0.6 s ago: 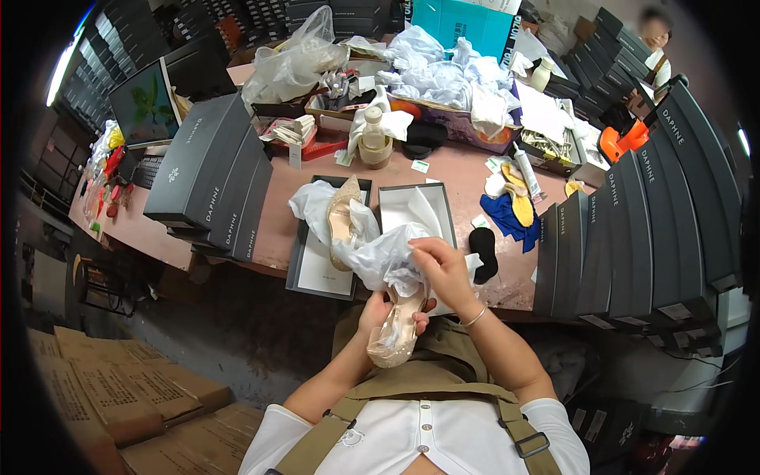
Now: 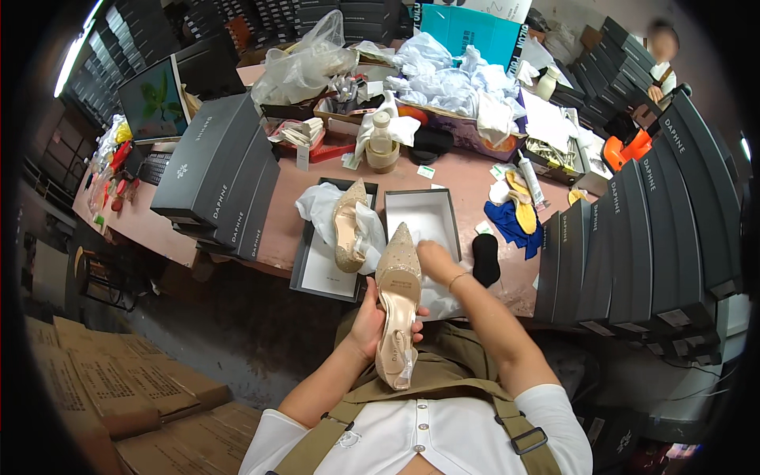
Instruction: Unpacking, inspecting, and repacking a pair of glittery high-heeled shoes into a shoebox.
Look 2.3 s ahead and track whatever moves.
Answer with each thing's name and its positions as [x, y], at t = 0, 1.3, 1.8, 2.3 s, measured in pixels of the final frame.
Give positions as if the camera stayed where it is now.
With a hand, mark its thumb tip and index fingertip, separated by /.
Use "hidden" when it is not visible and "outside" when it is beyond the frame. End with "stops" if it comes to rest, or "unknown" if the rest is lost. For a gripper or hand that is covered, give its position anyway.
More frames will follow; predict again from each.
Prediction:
glittery gold high-heeled shoe: [398, 303] [385, 325] [392, 325] [420, 319]
white fabric dust bag: [439, 294] [445, 264] stops
left hand: [367, 280]/[420, 291] [349, 259]/[370, 252] [362, 260]/[382, 252] [398, 294]/[401, 275]
right hand: [421, 252]/[419, 252] [388, 330]/[375, 317] [378, 292]/[380, 268] [401, 281]/[403, 276]

